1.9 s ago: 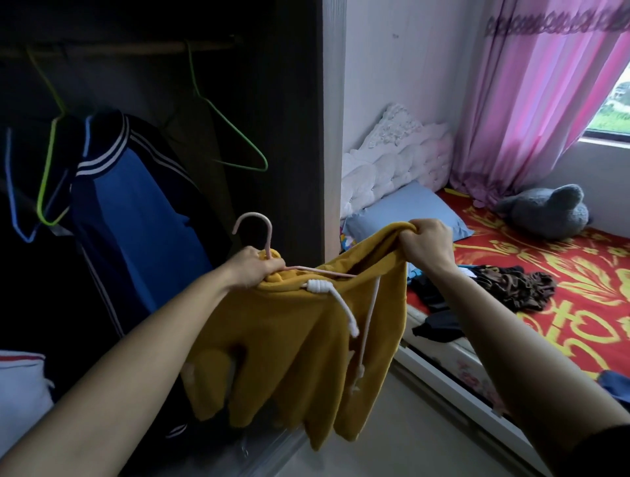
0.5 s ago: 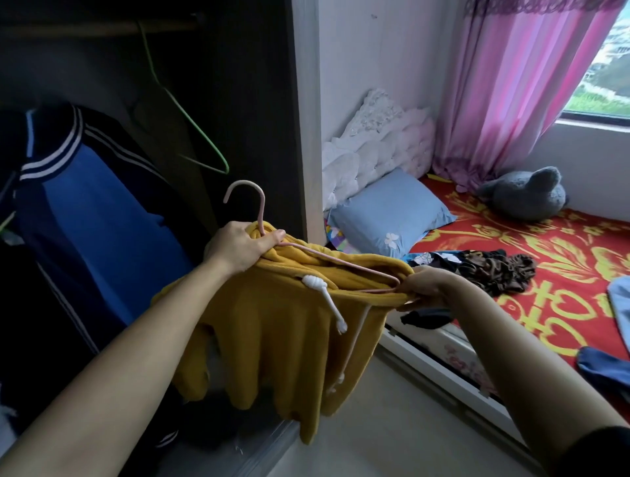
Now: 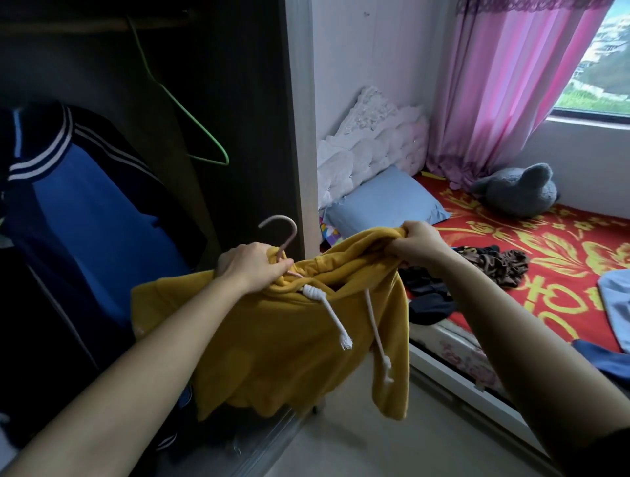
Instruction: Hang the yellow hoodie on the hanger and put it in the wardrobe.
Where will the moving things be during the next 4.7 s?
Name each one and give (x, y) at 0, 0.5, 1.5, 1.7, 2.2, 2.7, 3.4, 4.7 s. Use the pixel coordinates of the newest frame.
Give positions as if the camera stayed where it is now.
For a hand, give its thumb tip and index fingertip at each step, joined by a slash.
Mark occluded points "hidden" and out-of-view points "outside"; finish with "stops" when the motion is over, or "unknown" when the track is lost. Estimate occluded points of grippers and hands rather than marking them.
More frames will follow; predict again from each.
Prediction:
yellow hoodie: (290, 334) (330, 331) (325, 323) (322, 314) (309, 326) (296, 299) (162, 263) (137, 212)
pink hanger: (283, 260) (296, 268) (293, 240) (290, 234) (331, 228) (259, 176) (111, 128) (37, 78)
green wire hanger: (180, 110) (180, 110) (180, 110) (180, 110) (180, 110) (180, 110) (180, 110) (158, 55)
blue jacket with white-striped trim: (93, 236) (93, 236) (93, 236) (93, 236) (93, 236) (93, 236) (50, 261) (62, 216)
left hand: (293, 253)/(275, 265) (308, 278)/(298, 256) (279, 233)/(261, 241) (290, 247)/(275, 249) (233, 150)/(229, 148) (236, 187)/(230, 198) (38, 126)/outside (52, 149)/(39, 134)
right hand: (392, 248)/(394, 245) (370, 174)/(380, 199) (333, 238)/(330, 237) (335, 230)/(328, 227) (360, 236)/(363, 241) (298, 186)/(297, 188) (148, 145)/(151, 154) (99, 60)/(121, 51)

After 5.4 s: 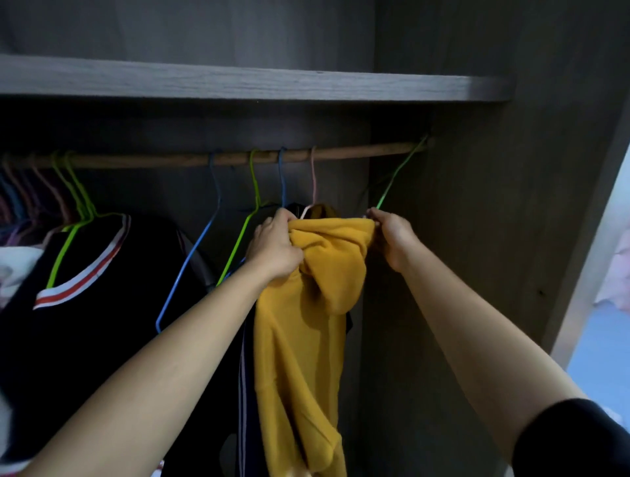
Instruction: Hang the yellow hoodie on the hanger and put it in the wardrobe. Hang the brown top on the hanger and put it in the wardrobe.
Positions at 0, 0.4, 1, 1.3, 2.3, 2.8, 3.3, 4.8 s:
yellow hoodie: (305, 334) (327, 337) (322, 344) (329, 340) (342, 399) stops
green wire hanger: (386, 192) (403, 201) (406, 197) (410, 222) hidden hidden hidden hidden
left hand: (294, 249)/(296, 225) (331, 261)/(351, 233) (325, 287)/(334, 281) (360, 270)/(363, 258) outside unknown
right hand: (371, 211)/(360, 215) (396, 227)/(388, 230) (413, 202)/(407, 199) (426, 235)/(423, 234) unknown

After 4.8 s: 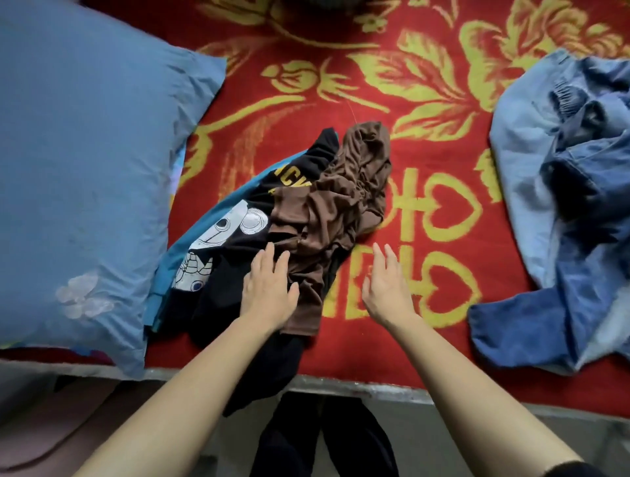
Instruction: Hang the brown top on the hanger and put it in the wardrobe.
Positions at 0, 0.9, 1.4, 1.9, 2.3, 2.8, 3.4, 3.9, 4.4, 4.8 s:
brown top: (330, 211) (335, 224) (334, 144) (320, 342) outside outside hidden hidden hidden hidden
left hand: (296, 282)/(282, 249) (236, 256)/(237, 253) outside outside unknown
right hand: (369, 277)/(379, 245) (402, 261)/(420, 270) unknown

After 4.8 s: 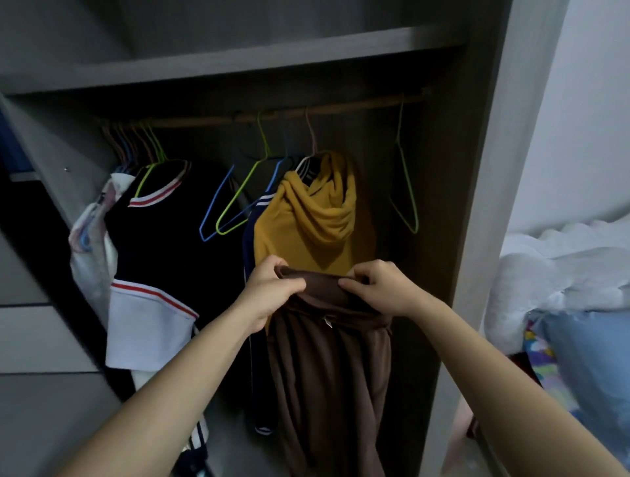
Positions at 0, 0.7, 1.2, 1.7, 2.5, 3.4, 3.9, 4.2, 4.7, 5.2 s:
green wire hanger: (404, 177) (387, 166) (377, 153) (365, 232) (427, 443) outside outside outside outside outside
brown top: (330, 374) (283, 343) (268, 337) (277, 355) (329, 473) outside outside outside outside outside
left hand: (304, 280)/(296, 271) (295, 261)/(289, 241) (285, 266)/(285, 253) (332, 258)/(332, 271) (373, 329)/(378, 326) outside (384, 435)/(405, 424) (385, 459)/outside (407, 387)/(399, 390) (446, 430)/(439, 440)
right hand: (340, 280)/(344, 290) (393, 197)/(398, 197) (385, 173)/(386, 173) (384, 309)/(378, 329) (445, 428)/(424, 462) outside outside outside outside outside

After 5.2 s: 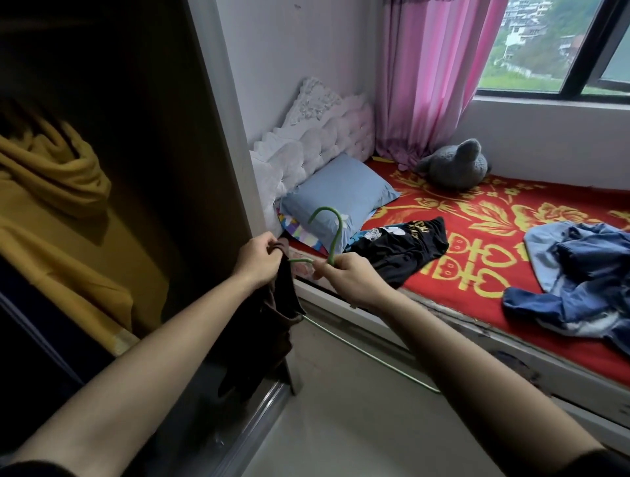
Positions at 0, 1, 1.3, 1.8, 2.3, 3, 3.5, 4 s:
green wire hanger: (330, 270) (312, 245) (286, 240) (286, 237) (281, 216) (248, 231) (252, 223) (298, 231)
brown top: (261, 329) (251, 324) (242, 330) (263, 320) (264, 326) (260, 324) (270, 310) (315, 329)
left hand: (279, 246)/(279, 253) (289, 208)/(286, 228) (254, 202)/(254, 221) (259, 214)/(266, 225) (274, 195)/(272, 212) (231, 206)/(213, 192) (258, 219)/(249, 211) (275, 240)/(283, 229)
right hand: (317, 258)/(316, 277) (318, 237)/(315, 256) (329, 244)/(326, 258) (320, 257)/(321, 250) (287, 271)/(294, 276) (333, 300)/(334, 291) (346, 255)/(350, 259) (326, 247)/(332, 253)

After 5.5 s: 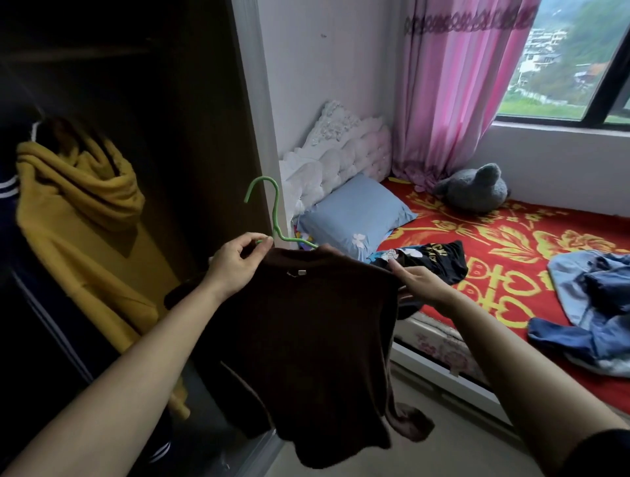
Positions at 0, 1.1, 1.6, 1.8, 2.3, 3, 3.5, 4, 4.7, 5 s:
yellow hoodie: (93, 236) (93, 236) (93, 236) (93, 236) (93, 236) (94, 235) (100, 239) (78, 231) (78, 231) hidden
green wire hanger: (281, 236) (271, 237) (233, 209) (197, 171) (152, 128) (101, 82) (95, 95) (96, 107) hidden hidden
brown top: (310, 349) (295, 325) (261, 304) (229, 291) (209, 246) (156, 172) (141, 194) (154, 225) (256, 276) hidden
left hand: (271, 237)/(272, 241) (264, 235)/(262, 246) (216, 208)/(222, 216) (164, 192)/(175, 202) (159, 185)/(163, 171) (73, 125)/(33, 72) (74, 121)/(43, 85) (147, 254)/(135, 237) (381, 248)/(371, 222) (438, 265)/(429, 243)
right hand: (389, 259)/(383, 285) (364, 298)/(366, 292) (306, 220)/(306, 221) (282, 186)/(289, 191) (238, 137)/(260, 141) (149, 112)/(148, 105) (152, 146)/(156, 128) (207, 243)/(207, 229) (429, 256)/(436, 239) (493, 272)/(506, 254)

